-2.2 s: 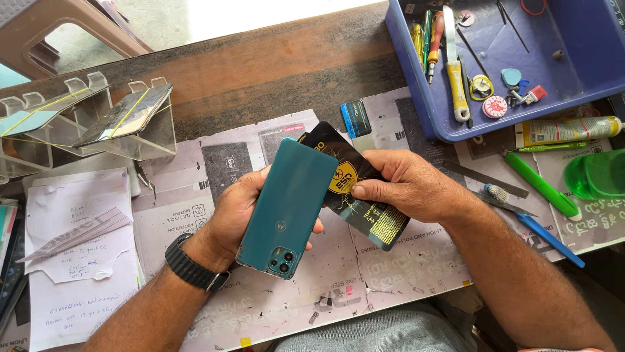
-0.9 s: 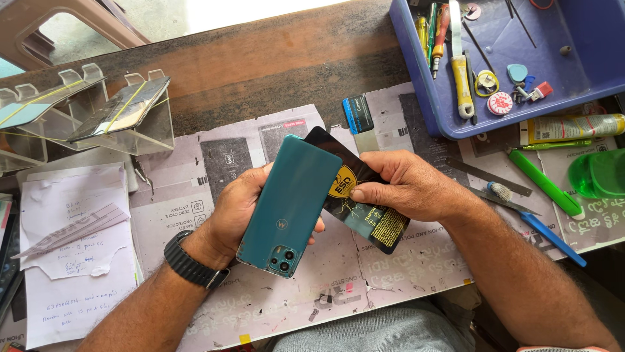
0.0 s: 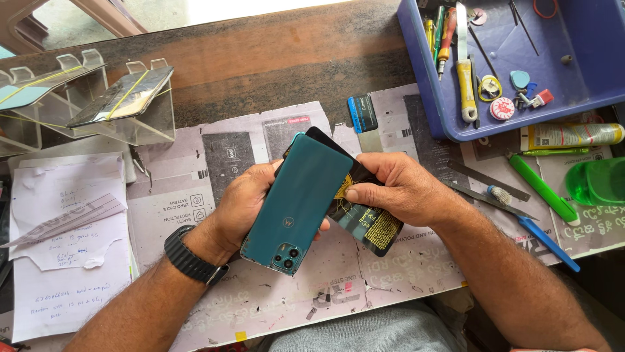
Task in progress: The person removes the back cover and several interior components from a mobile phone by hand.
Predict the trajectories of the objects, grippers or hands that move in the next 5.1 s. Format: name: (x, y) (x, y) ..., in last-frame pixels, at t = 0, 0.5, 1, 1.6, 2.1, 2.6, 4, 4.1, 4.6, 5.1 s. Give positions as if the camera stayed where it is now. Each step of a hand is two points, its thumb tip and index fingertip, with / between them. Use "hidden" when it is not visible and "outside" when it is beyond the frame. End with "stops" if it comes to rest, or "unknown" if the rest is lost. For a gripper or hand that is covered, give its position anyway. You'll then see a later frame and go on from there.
left hand: (284, 162)/(322, 174) (283, 161)/(321, 175) (282, 162)/(321, 176) (276, 167)/(326, 187) (282, 167)/(324, 188) (289, 176)/(324, 186) (300, 188)/(322, 194) (300, 188)/(323, 191) (305, 206)/(319, 209) (302, 192)/(320, 201)
right hand: (349, 195)/(341, 191) (355, 199)/(343, 193) (350, 200)/(340, 194) (351, 186)/(340, 180) (352, 186)/(336, 179) (350, 196)/(336, 192) (351, 198)/(342, 192) (351, 196)/(342, 190) (347, 194)/(337, 187) (347, 190)/(338, 186)

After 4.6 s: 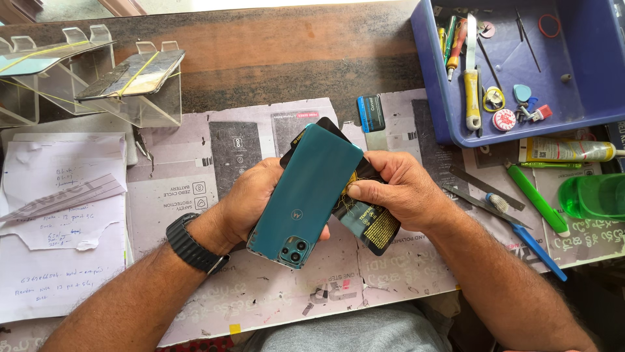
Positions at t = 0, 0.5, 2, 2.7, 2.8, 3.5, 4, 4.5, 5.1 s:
teal smartphone: (304, 198) (304, 195) (284, 194) (299, 202) (298, 201) (314, 189) (311, 192) (276, 168) (305, 187)
teal phone back cover: (306, 196) (306, 193) (309, 198) (311, 207) (315, 213) (355, 216) (353, 211) (303, 167) (341, 198)
black and yellow screen protector card: (347, 189) (347, 185) (352, 170) (359, 169) (360, 169) (368, 153) (365, 150) (393, 130) (357, 128)
left hand: (315, 198)/(326, 202) (311, 183)/(327, 194) (306, 184)/(332, 185) (312, 194)/(336, 181) (317, 208)/(336, 187) (333, 228)/(331, 178) (333, 223)/(330, 179) (301, 178)/(310, 154) (331, 214)/(325, 175)
right hand: (353, 190)/(343, 183) (354, 185)/(343, 181) (361, 189)/(348, 170) (364, 182)/(350, 162) (365, 184)/(350, 161) (369, 162)/(357, 146) (370, 157)/(367, 146) (389, 149)/(410, 78) (351, 186)/(358, 121)

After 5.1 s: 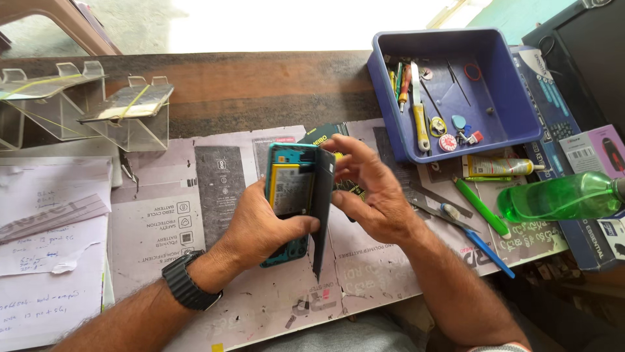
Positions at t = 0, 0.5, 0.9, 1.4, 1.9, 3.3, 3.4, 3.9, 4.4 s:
teal phone back cover: (323, 210) (339, 222) (343, 222) (345, 225) (350, 230) (347, 242) (345, 241) (332, 211) (301, 199)
left hand: (314, 226)/(307, 193) (303, 208)/(313, 193) (298, 202)/(312, 192) (296, 203)/(312, 197) (289, 193)/(313, 195) (292, 194)/(317, 198) (292, 195)/(317, 201) (297, 213)/(320, 195) (299, 197)/(314, 183)
right hand: (332, 199)/(336, 144) (339, 189)/(339, 174) (339, 185)/(342, 175) (341, 185)/(344, 177) (341, 189)/(347, 178) (345, 210)/(352, 195) (343, 212)/(347, 197) (336, 207)/(336, 182) (333, 195)/(328, 138)

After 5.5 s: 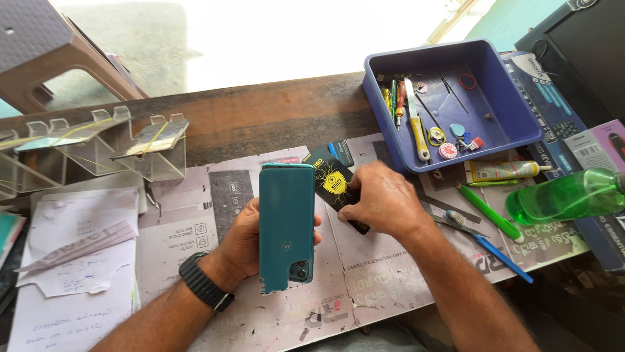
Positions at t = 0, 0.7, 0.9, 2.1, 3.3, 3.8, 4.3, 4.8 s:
teal phone back cover: (286, 225) (288, 227) (283, 224) (291, 231) (291, 226) (290, 226) (291, 225) (281, 262)
black and yellow screen protector card: (337, 188) (336, 189) (335, 185) (337, 164) (323, 199) (328, 205) (335, 213) (316, 230)
left hand: (281, 208)/(303, 205) (283, 205)/(306, 205) (277, 200)/(303, 201) (282, 205)/(309, 206) (284, 199)/(313, 203) (278, 194)/(308, 201) (283, 196)/(310, 203) (273, 190)/(301, 198)
right hand: (342, 215)/(357, 188) (337, 212)/(353, 184) (337, 194)/(347, 178) (340, 173)/(336, 162) (321, 208)/(314, 190) (327, 213)/(316, 198) (332, 219)/(320, 207) (320, 232)/(324, 223)

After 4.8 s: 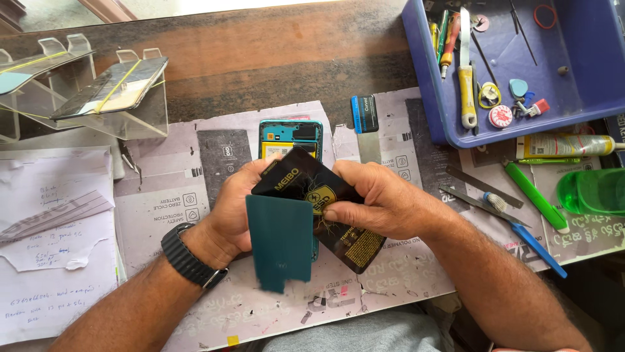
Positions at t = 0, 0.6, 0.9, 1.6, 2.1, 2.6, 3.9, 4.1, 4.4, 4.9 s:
teal smartphone: (288, 188) (289, 191) (289, 184) (288, 185) (287, 191) (288, 193) (290, 207) (286, 207) (284, 205) (287, 209)
teal phone back cover: (280, 241) (284, 264) (286, 255) (380, 144) (386, 126) (388, 131) (380, 127) stops
black and yellow screen protector card: (322, 209) (389, 163) (397, 181) stops
left hand: (272, 156)/(307, 168) (273, 157)/(314, 161) (271, 152)/(312, 160) (250, 141)/(310, 159) (249, 142)/(315, 157) (245, 141)/(314, 160) (222, 155)/(264, 176) (235, 168)/(264, 178) (234, 168)/(262, 167) (245, 174)/(266, 173)
right hand: (327, 214)/(332, 202) (392, 176)/(400, 157) (379, 197)/(401, 157) (437, 178)/(437, 159) (441, 175)/(441, 161) (428, 170)/(429, 173) (360, 228)/(338, 212) (353, 231)/(330, 213) (342, 242)/(324, 227) (339, 250)/(322, 240)

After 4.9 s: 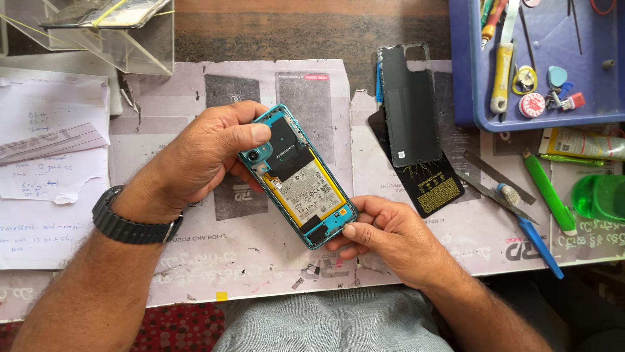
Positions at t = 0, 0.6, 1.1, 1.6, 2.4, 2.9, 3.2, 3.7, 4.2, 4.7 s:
teal smartphone: (298, 177) (306, 192) (309, 200) (310, 203) (311, 200) stops
left hand: (264, 128)/(284, 133) (282, 184)/(307, 142) (293, 186)/(310, 141) (295, 191)/(313, 137) (272, 193)/(289, 153) (266, 216)/(269, 183) (273, 210)/(270, 175) (274, 209)/(270, 171) (270, 213)/(268, 171) (271, 218)/(271, 156)
right hand: (348, 225)/(331, 214) (353, 253)/(349, 218) (344, 266)/(350, 237) (343, 269)/(345, 232) (343, 242)/(351, 198) (322, 233)/(320, 182) (322, 230)/(322, 183) (321, 234)/(328, 189) (328, 266)/(323, 194) (317, 248)/(318, 202)

